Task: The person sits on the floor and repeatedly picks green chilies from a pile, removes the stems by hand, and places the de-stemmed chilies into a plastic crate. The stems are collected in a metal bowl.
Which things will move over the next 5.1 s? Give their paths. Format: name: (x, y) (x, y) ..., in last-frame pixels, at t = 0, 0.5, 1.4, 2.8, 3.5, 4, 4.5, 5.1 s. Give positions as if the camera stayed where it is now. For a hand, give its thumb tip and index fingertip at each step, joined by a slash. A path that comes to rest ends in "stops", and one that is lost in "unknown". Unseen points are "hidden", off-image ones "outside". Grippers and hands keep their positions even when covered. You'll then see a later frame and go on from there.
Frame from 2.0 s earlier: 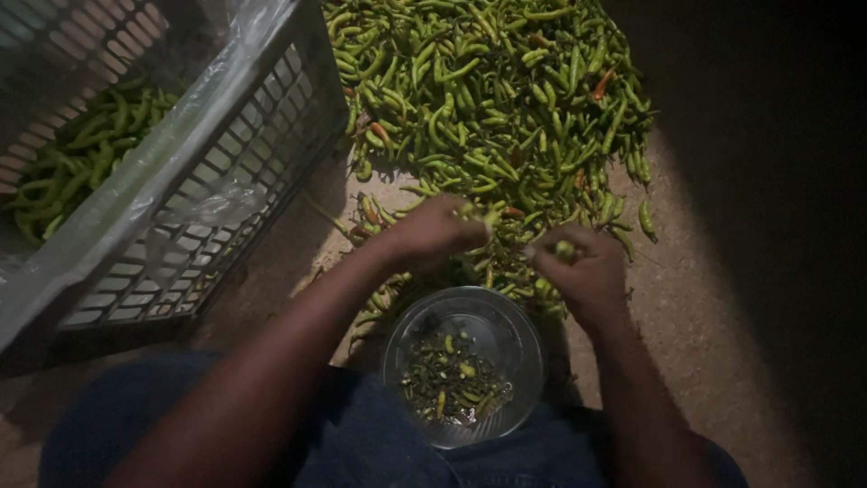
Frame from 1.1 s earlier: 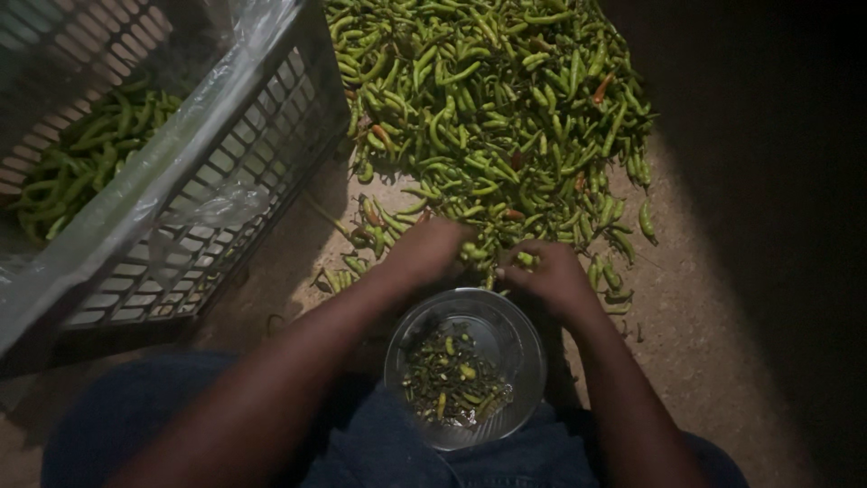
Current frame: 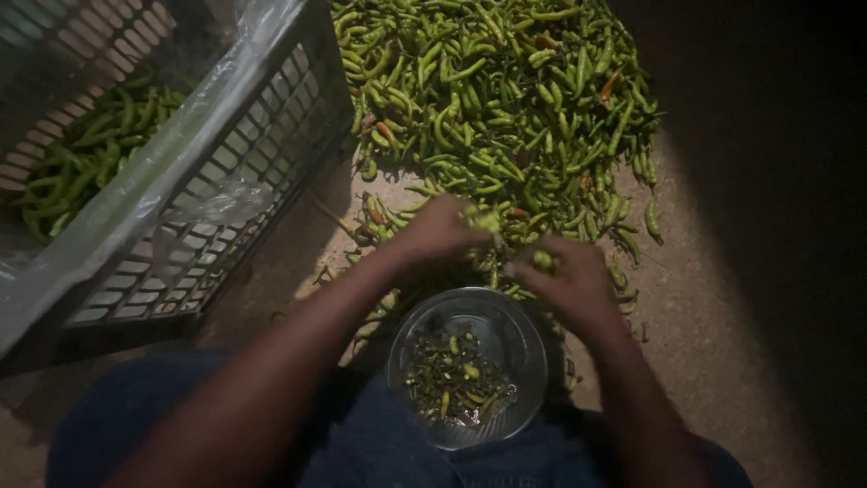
handful of green chilies: (481, 220) (446, 206) (487, 222) (471, 209) (480, 225) (486, 231) (486, 236) (474, 205)
handful of green chilies: (543, 260) (597, 246) (556, 242) (548, 240) (578, 235) (552, 241) (547, 246) (541, 291)
left hand: (490, 239)/(483, 236) (459, 172)/(471, 183) (510, 248)/(515, 237) (497, 229)/(485, 235) (504, 251)/(498, 238) (509, 257)/(510, 246) (507, 263)/(505, 241) (493, 210)/(498, 221)
right hand: (513, 272)/(522, 269) (560, 247)/(560, 245) (525, 246)/(521, 248) (523, 242)/(520, 242) (543, 233)/(556, 238) (522, 248)/(516, 239) (520, 253)/(525, 248) (512, 320)/(512, 313)

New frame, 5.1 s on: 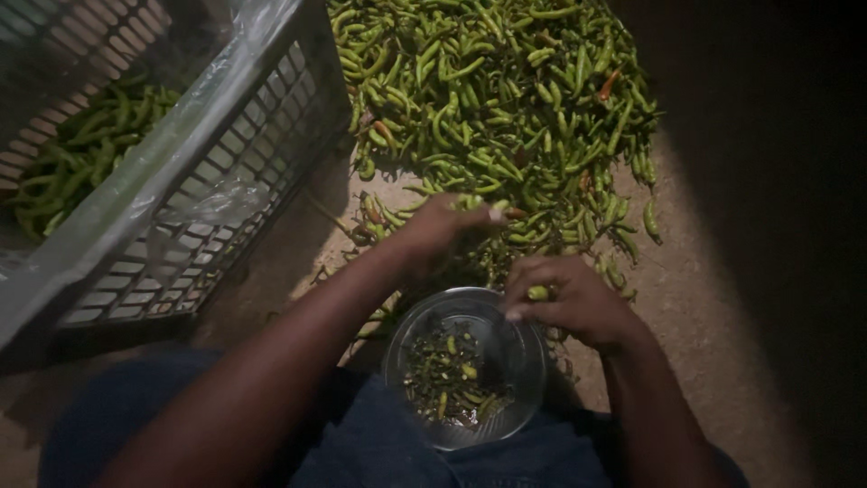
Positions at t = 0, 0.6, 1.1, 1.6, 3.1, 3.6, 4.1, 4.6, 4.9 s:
handful of green chilies: (473, 205) (452, 226) (471, 218) (472, 213) (488, 231) (475, 227) (475, 229) (466, 218) (479, 216)
handful of green chilies: (539, 291) (561, 239) (559, 237) (548, 240) (531, 254) (512, 269) (576, 234) (588, 243) (594, 248)
left hand: (492, 209)/(496, 220) (474, 182)/(475, 197) (494, 234)/(506, 227) (502, 222)/(505, 223) (506, 260)/(503, 244) (493, 255)/(488, 258) (495, 257)/(490, 263) (493, 230)/(488, 237) (501, 245)/(502, 230)
right hand: (510, 321)/(511, 313) (539, 241)/(549, 230) (534, 241)/(529, 235) (522, 244)/(520, 240) (528, 251)/(519, 241) (523, 265)/(513, 243) (550, 231)/(556, 230) (596, 270)/(624, 273) (569, 251)/(593, 248)

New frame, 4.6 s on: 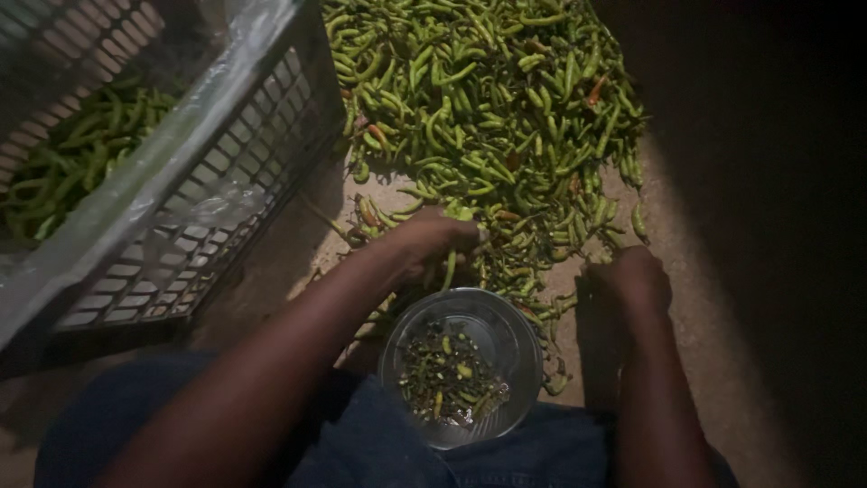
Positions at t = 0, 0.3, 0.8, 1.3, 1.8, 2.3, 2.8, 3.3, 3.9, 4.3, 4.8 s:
round metal bowl: (461, 367) (461, 367) (461, 367) (461, 367) (461, 367) (461, 367) (461, 367) (461, 367) (461, 367) (461, 367) (462, 343)
handful of green chilies: (459, 220) (471, 218) (487, 230) (478, 225) (470, 219) (480, 211) (268, 67) hidden hidden hidden hidden
handful of green chilies: (579, 244) (585, 248) (540, 264) (548, 265) (561, 253) (584, 257) (586, 269) (500, 253) hidden hidden hidden
left hand: (485, 232)/(481, 238) (494, 246)/(494, 231) (514, 265)/(519, 241) (503, 253)/(493, 258) (497, 243)/(495, 238) (503, 216)/(508, 228) outside/(276, 13) outside (38, 175)/outside (299, 194)/(265, 153) (379, 270)/(364, 244)
right hand: (587, 270)/(614, 273) (560, 252)/(584, 249) (529, 244)/(523, 248) (529, 238)/(530, 237) (555, 225)/(554, 230) (601, 208)/(580, 213) (596, 228)/(579, 238) (527, 202)/(484, 211) (522, 58)/(450, 84) (614, 281)/(588, 275) (535, 301)/(544, 290)

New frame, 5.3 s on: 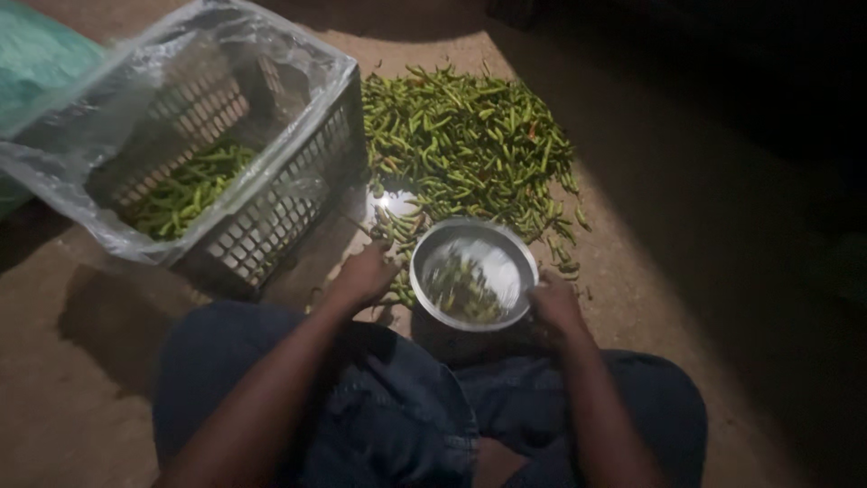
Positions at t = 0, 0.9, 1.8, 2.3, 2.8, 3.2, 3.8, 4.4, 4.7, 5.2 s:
round metal bowl: (474, 274) (581, 225) (510, 320) (467, 323) (465, 315) stops
small bunch of green chilies: hidden hidden hidden hidden hidden hidden (438, 220) (474, 251) (473, 262) (456, 254)
left hand: (400, 267)/(390, 252) (490, 331)/(513, 318) (408, 315)/(397, 267) (421, 238)/(418, 218) (444, 230)/(432, 187) (439, 249)/(431, 225) (445, 222)/(438, 220) (476, 256)/(485, 244) (480, 269)/(472, 282) (470, 256)/(464, 266)
right hand: (532, 293)/(526, 277) (598, 291)/(605, 279) (564, 323)/(563, 313) (516, 326)/(520, 310) (514, 268)/(523, 272) (488, 261)/(490, 248) (482, 271)/(483, 248) (493, 250)/(487, 257) (498, 249)/(494, 249) (486, 274)/(500, 273)

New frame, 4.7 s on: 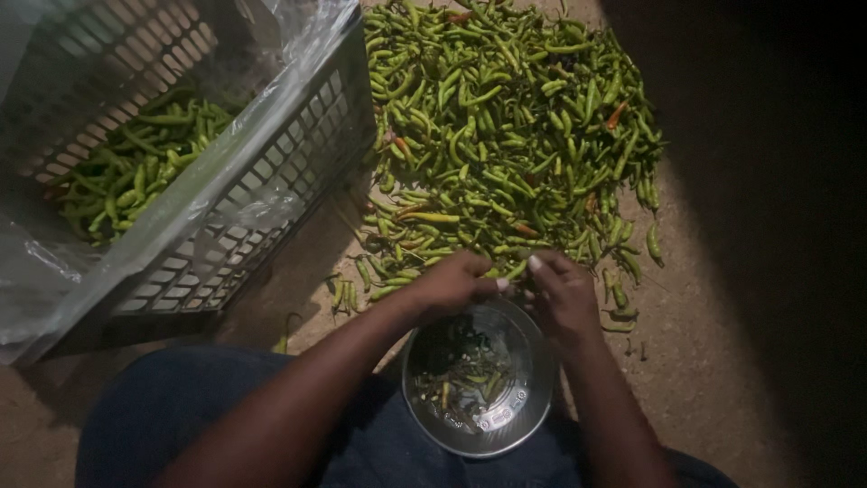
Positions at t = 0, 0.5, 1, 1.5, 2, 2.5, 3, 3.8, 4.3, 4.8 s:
small bunch of green chilies: (499, 274) (479, 261) (496, 289) (492, 285) (454, 240) (468, 248) (483, 257) (460, 234) (450, 225) (472, 243)
left hand: (506, 286)/(493, 297) (496, 270)/(487, 277) (503, 304)/(494, 298) (505, 303)/(497, 300) (454, 257)/(438, 241) (460, 283)/(463, 275) (495, 285)/(494, 259) (481, 242)/(479, 247) (474, 240)/(470, 239) (492, 266)/(496, 260)
right hand: (534, 264)/(527, 260) (513, 297)/(530, 297) (513, 286)/(513, 281) (513, 286)/(519, 282) (486, 326)/(501, 316) (508, 285)/(514, 282) (524, 272)/(522, 269) (498, 304)/(506, 306) (510, 286)/(515, 271) (508, 282)/(507, 276)

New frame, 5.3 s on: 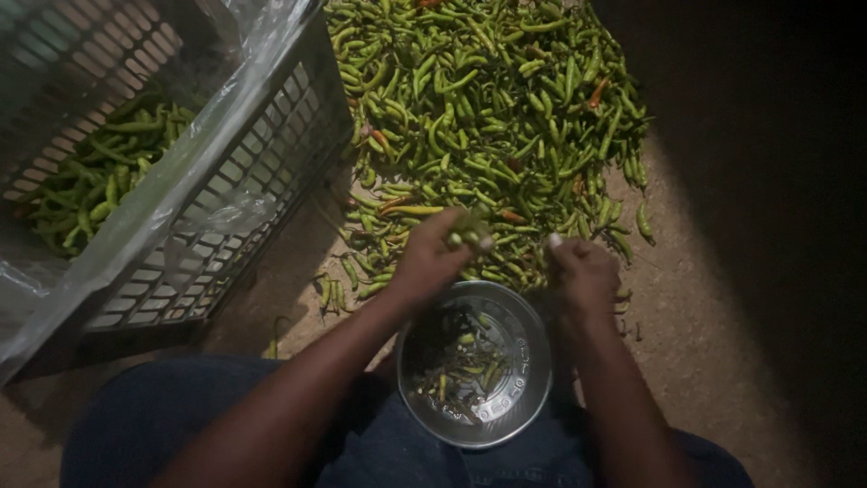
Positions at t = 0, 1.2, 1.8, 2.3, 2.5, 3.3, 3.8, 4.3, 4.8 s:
small bunch of green chilies: (467, 230) (469, 257) (465, 248) (452, 232) (457, 234) (454, 235) (472, 240) (483, 270) (475, 248)
left hand: (477, 245)/(478, 222) (484, 282)/(477, 264) (480, 276)/(476, 264) (466, 246)/(469, 250) (470, 249)/(472, 253) (472, 256)/(473, 252) (495, 262)/(492, 249) (493, 296)/(490, 296) (489, 274)/(482, 278)
right hand: (550, 240)/(545, 253) (501, 268)/(498, 266) (512, 266)/(517, 274) (587, 243)/(620, 213) (568, 246)/(576, 234) (532, 247)/(537, 237) (503, 256)/(507, 237) (515, 273)/(520, 270) (539, 256)/(543, 253)

